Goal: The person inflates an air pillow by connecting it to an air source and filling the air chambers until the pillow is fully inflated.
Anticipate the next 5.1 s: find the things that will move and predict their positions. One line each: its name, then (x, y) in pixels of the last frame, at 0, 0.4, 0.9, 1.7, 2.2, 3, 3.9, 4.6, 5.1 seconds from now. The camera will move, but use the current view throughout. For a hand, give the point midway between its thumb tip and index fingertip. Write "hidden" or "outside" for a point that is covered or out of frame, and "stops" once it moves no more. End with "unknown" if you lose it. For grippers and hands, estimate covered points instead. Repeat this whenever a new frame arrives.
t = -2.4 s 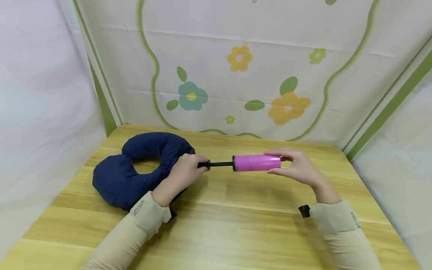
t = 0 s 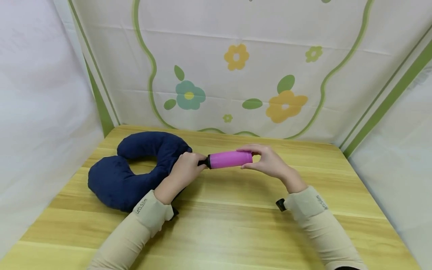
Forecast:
pink hand air pump with black nozzle: (226, 160) (246, 157) (226, 160) (227, 164) (245, 160) (255, 158) (242, 158) (235, 160) (232, 165)
right hand: (240, 160) (258, 157) (240, 161) (241, 166) (258, 160) (267, 158) (256, 159) (249, 161) (246, 167)

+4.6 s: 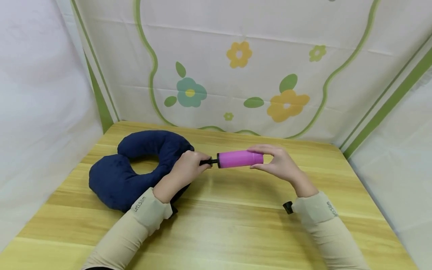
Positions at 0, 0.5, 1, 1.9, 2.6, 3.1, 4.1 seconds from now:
pink hand air pump with black nozzle: (236, 159) (233, 164) (246, 164) (228, 166) stops
left hand: (211, 166) (210, 170) (207, 170) (208, 169) (208, 169) (206, 164) (184, 156)
right hand: (250, 160) (247, 167) (258, 167) (238, 169) (216, 169) (213, 171) (216, 168)

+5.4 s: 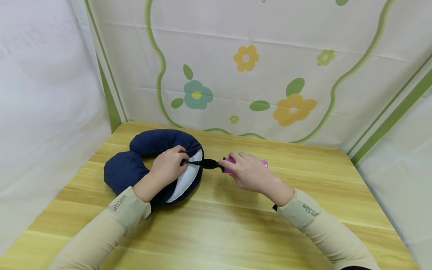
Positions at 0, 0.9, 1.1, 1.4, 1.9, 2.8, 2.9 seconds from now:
pink hand air pump with black nozzle: (234, 165) (238, 155) (238, 159) (241, 154) (241, 164) (251, 160) (252, 161)
right hand: (224, 168) (227, 163) (226, 164) (229, 163) (229, 170) (244, 164) (246, 163)

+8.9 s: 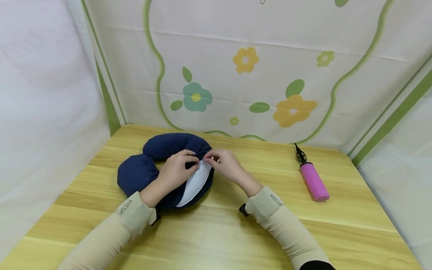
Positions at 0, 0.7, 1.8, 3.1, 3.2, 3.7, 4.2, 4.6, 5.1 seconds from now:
left hand: (199, 165) (197, 164) (197, 164) (199, 164) (199, 164) (197, 162) (199, 159) (207, 165) (214, 178)
right hand: (204, 161) (202, 160) (197, 163) (198, 163) (198, 163) (200, 163) (204, 164) (216, 159) (221, 151)

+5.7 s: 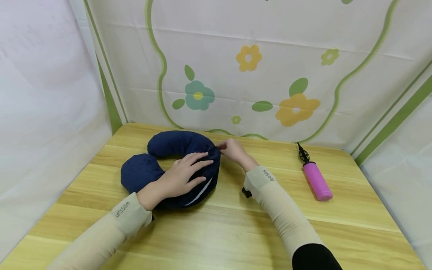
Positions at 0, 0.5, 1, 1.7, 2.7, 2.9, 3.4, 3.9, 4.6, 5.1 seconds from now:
navy blue U-shaped inflatable neck pillow: (172, 170) (174, 170) (174, 170) (178, 167) (182, 163) (182, 163) (182, 163) (183, 164) (191, 161) (190, 162)
left hand: (209, 172) (209, 173) (208, 173) (213, 168) (218, 169) unknown
right hand: (217, 149) (222, 152) (224, 160) (226, 160) (230, 156) (229, 160) (226, 172) (224, 182) (238, 169) (232, 183)

